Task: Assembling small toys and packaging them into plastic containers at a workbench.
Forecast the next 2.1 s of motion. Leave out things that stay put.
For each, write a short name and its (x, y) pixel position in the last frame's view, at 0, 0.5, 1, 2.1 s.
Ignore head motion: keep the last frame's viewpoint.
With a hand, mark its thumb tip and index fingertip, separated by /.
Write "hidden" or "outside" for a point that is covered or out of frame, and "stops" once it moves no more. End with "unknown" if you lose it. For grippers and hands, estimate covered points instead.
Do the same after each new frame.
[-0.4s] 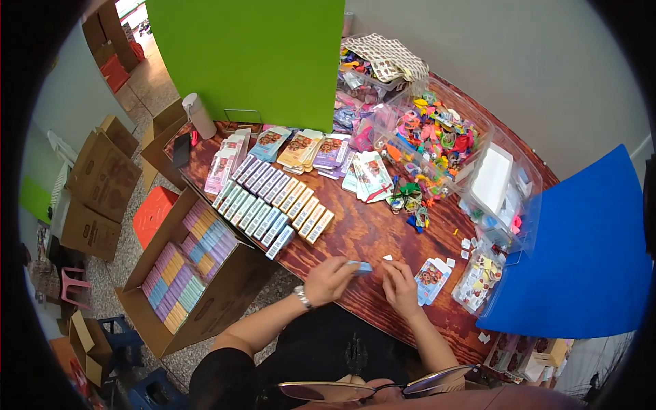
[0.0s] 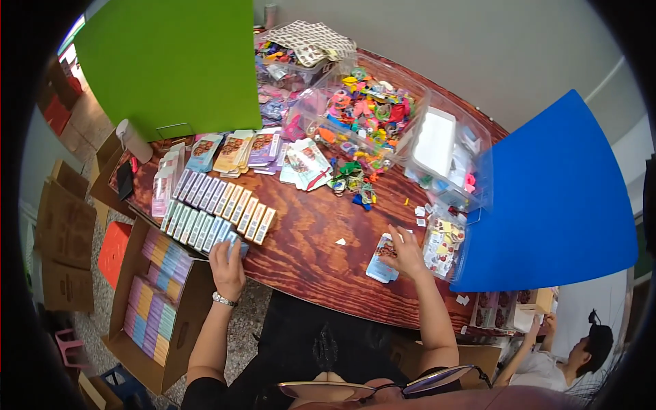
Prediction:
light-blue printed folding carton: (383, 260) (385, 261) (349, 261) (343, 253)
left hand: (237, 256)/(237, 241) (244, 251)/(240, 233) (352, 271)/(338, 238) (344, 269)/(338, 247)
right hand: (382, 257)/(391, 227) (386, 263)/(400, 242) (349, 254)/(357, 251) (354, 251)/(354, 243)

